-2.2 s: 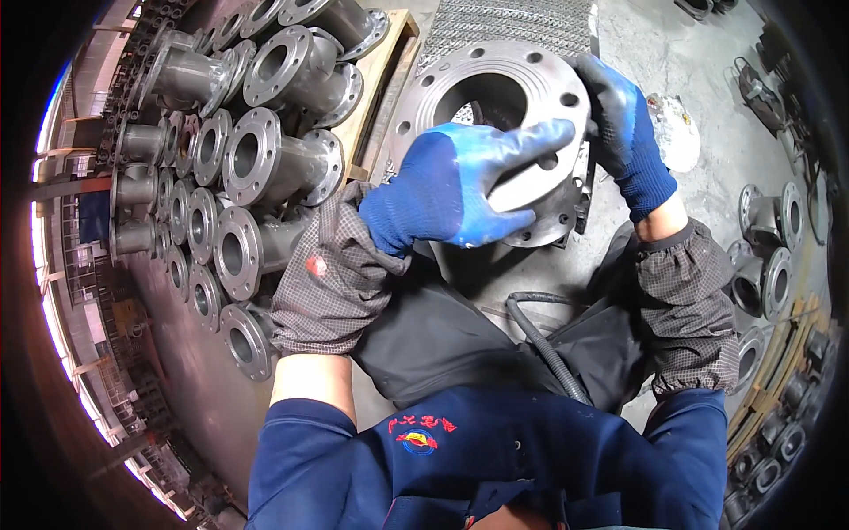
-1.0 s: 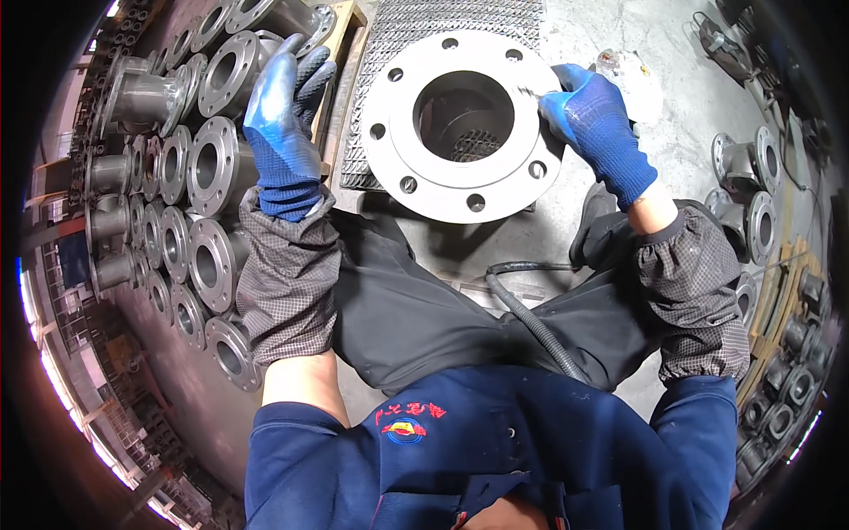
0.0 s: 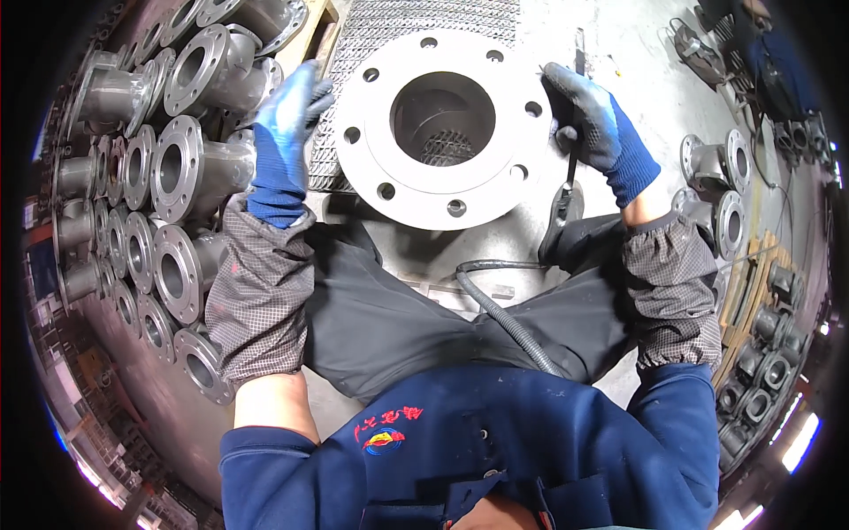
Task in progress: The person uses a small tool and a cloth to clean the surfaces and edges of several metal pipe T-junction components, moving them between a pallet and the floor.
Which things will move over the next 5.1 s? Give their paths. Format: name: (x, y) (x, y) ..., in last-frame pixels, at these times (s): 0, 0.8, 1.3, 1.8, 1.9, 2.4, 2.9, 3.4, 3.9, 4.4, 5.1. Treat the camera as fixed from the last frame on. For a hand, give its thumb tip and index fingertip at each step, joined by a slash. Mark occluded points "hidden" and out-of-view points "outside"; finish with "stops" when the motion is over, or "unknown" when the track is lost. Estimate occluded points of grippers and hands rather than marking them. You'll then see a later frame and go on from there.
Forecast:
grey flanged metal pipe T-junction: (442, 127) (430, 140) (430, 132) (408, 121) (406, 110) (406, 102) (429, 133) (397, 133) (405, 135) stops
long thin metal scraper tool: (577, 130) (554, 97) (544, 147) (605, 116) (611, 104) (553, 82) (543, 169) (577, 101) (598, 101) (621, 94) (619, 88)
left hand: (298, 77)/(317, 62) (363, 118)/(357, 75) (402, 55)/(396, 31) (414, 37)/(418, 10) (417, 17)/outside (402, 4)/outside (416, 75)/(419, 40) (420, 57)/(428, 43) (416, 60)/(428, 47) stops
right hand: (557, 83)/(534, 88) (513, 113)/(508, 83) (522, 85)/(509, 85) (596, 81)/(582, 81) (601, 61)/(574, 64) (524, 42)/(512, 42) (533, 99)/(527, 111) (554, 84)/(543, 77) (551, 98)/(536, 84) (566, 92)/(536, 84) (561, 95)/(533, 89)

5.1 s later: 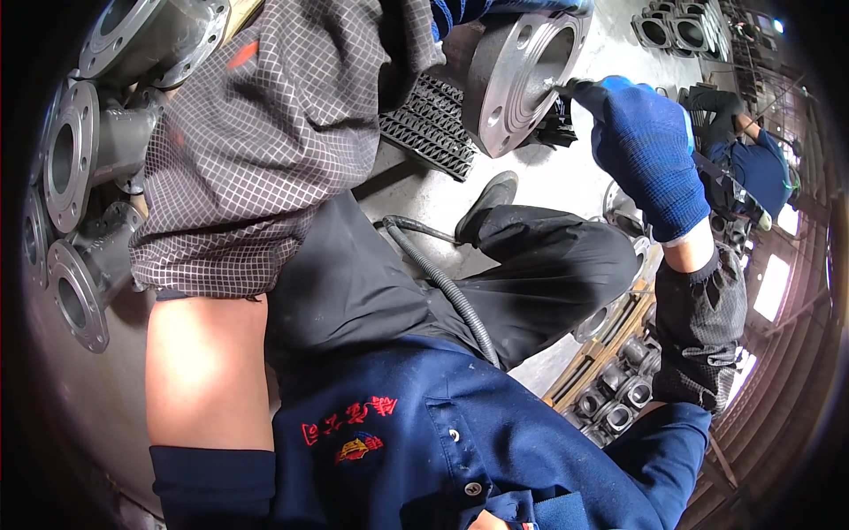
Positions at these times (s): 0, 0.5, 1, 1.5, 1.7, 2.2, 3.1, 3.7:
grey flanged metal pipe T-junction: (475, 66) (468, 50) (471, 5) outside (477, 6) (517, 41) (439, 42) (427, 81)
long thin metal scraper tool: (657, 139) (609, 97) (613, 136) (601, 114) (604, 109) (630, 77) (529, 118) (535, 139)
left hand: (549, 9)/(555, 8) (549, 1)/(551, 1) outside outside outside outside outside (338, 8)/outside
right hand: (605, 113)/(584, 94) (577, 89)/(563, 54) (619, 95)/(594, 80) (618, 70)/(574, 64) (605, 65)/(581, 58) (623, 52)/(607, 44) (549, 77)/(527, 66) (544, 91)/(522, 85)

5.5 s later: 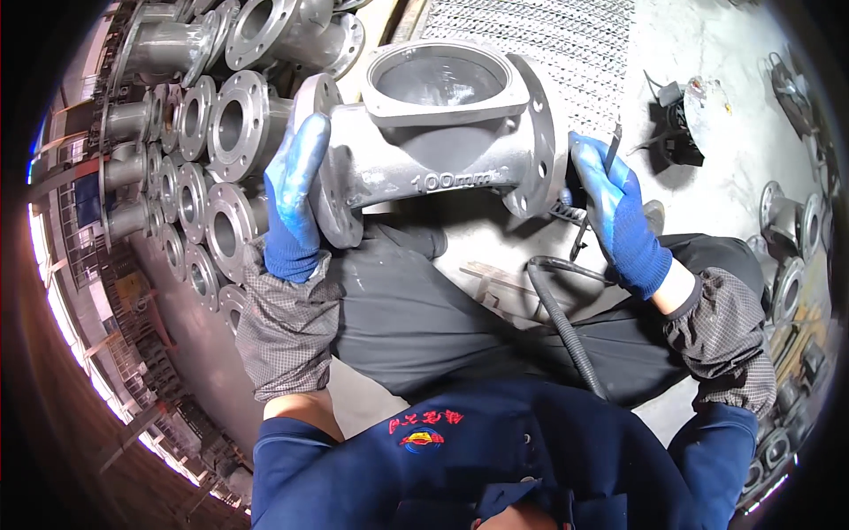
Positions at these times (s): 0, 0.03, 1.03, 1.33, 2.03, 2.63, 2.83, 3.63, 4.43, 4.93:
grey flanged metal pipe T-junction: (431, 143) (434, 141) (482, 155) (484, 129) (491, 128) (450, 148) (441, 149) (431, 154) stops
long thin metal scraper tool: (598, 188) (600, 187) (617, 239) (624, 194) (596, 259) (545, 157) (541, 153) (539, 154) (539, 145) (535, 144)
left hand: (337, 162)/(321, 116) (345, 162)/(328, 113) (414, 194)/(347, 99) (409, 107)/(425, 54) (415, 142)/(357, 59) (226, 195)/(259, 143) (228, 217)/(252, 172) (214, 243)/(234, 195) (216, 246)/(235, 196) (220, 235)/(237, 186)
right hand: (578, 165)/(563, 146) (580, 173)/(571, 146) (608, 199)/(591, 209) (613, 158)/(603, 178) (607, 210)/(603, 192) (560, 201)/(569, 174) (558, 195)/(566, 169) (559, 194)/(563, 171) (564, 176)/(567, 161) (565, 175)/(570, 162)

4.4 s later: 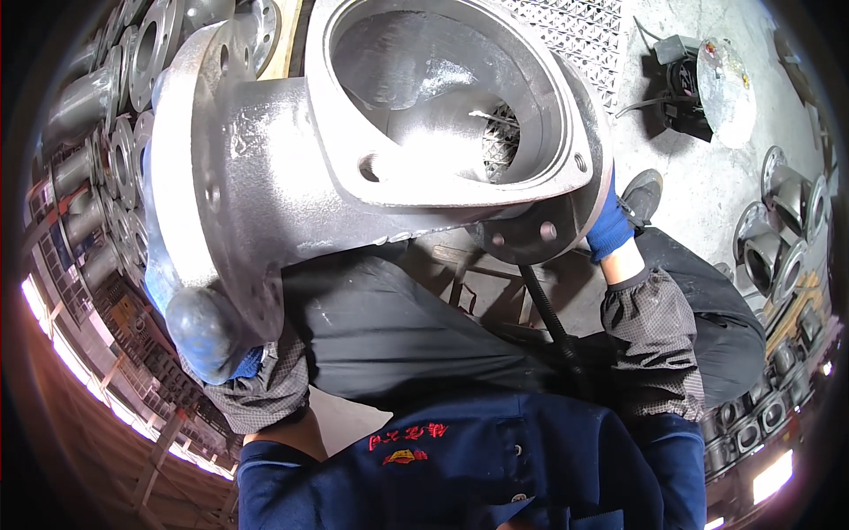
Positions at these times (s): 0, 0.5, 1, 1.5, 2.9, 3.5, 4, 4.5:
grey flanged metal pipe T-junction: (375, 152) (373, 152) (381, 154) (403, 143) (435, 113) (372, 62) (352, 176) (389, 142)
long thin metal scraper tool: (511, 125) (507, 122) hidden hidden (601, 212) (558, 171) (583, 196) (592, 184)
left hand: (168, 329)/(166, 273) (166, 320)/(165, 261) (196, 327)/(199, 171) (252, 209)/(226, 164) (322, 170)/(224, 70) (240, 165)/(217, 103) (155, 203)/(181, 137) (291, 174)/(151, 134)
right hand: (545, 164)/(549, 143) (546, 161)/(552, 141) (511, 145)/(509, 117) (512, 146)/(508, 119) (622, 111)/(602, 120) (532, 114)/(534, 89) (578, 114)/(567, 119) (606, 109)/(601, 113)

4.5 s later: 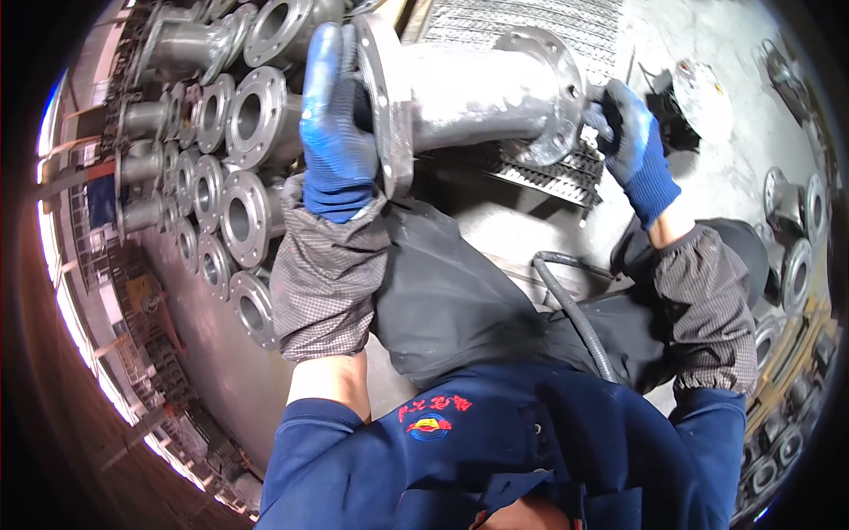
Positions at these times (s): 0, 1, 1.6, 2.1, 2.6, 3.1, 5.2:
grey flanged metal pipe T-junction: (467, 95) (487, 110) (477, 110) (478, 111) (477, 109) (475, 108) (494, 126)
long thin metal scraper tool: (600, 156) hidden (576, 230) (573, 219) (563, 220) (566, 213) (606, 173)
left hand: (407, 95)/(344, 32) (426, 155)/(370, 61) (410, 153)/(354, 66) (412, 155)/(354, 70) (415, 152)/(356, 70) (413, 152)/(352, 71) (425, 83)/(452, 30)
right hand: (602, 101)/(600, 104) (610, 136)/(592, 145) (569, 220)/(570, 180) (565, 172)/(562, 138) (559, 172)/(554, 140) (559, 174)/(562, 146) (607, 121)/(607, 104)

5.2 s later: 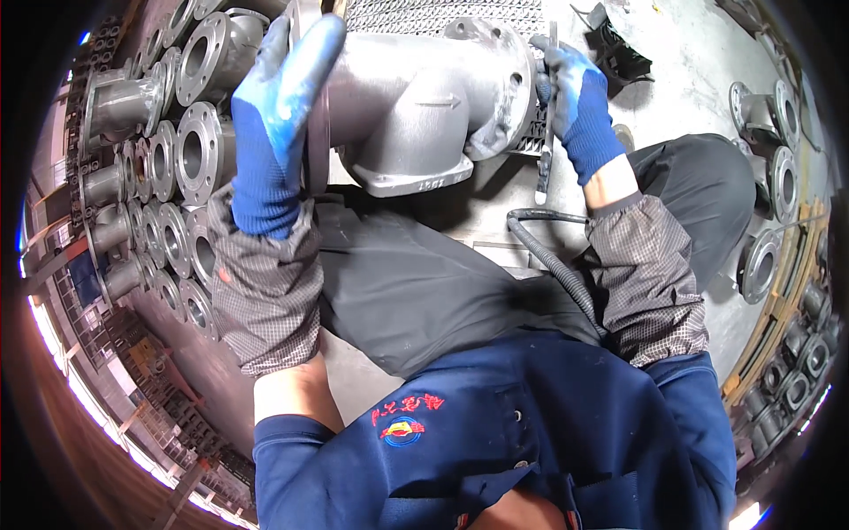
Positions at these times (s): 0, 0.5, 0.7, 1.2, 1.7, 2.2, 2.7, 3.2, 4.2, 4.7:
grey flanged metal pipe T-junction: (411, 99) (391, 79) (388, 70) (377, 80) (389, 91) (393, 89) (390, 91) (389, 92) (389, 93) (386, 66)
long thin metal scraper tool: (549, 117) (531, 78) (542, 66) (553, 89) (536, 117) (542, 129) (542, 143) (533, 144) (533, 64) (625, 70)
left hand: (322, 76)/(328, 17) (294, 67)/(303, 40) (289, 62)/(285, 29) (274, 96)/(272, 63) (301, 108)/(306, 88) (328, 107)/(284, 64) (318, 103)/(319, 90) (318, 109)/(298, 75) (318, 104)/(322, 85) (295, 58)/(293, 21)
right hand: (536, 63)/(532, 47) (516, 30)/(522, 11) (510, 20)/(512, 6) (535, 68)/(520, 29) (520, 99)/(511, 67) (525, 110)/(517, 77) (517, 113)/(506, 73) (514, 118)/(505, 82) (499, 37)/(497, 18) outside

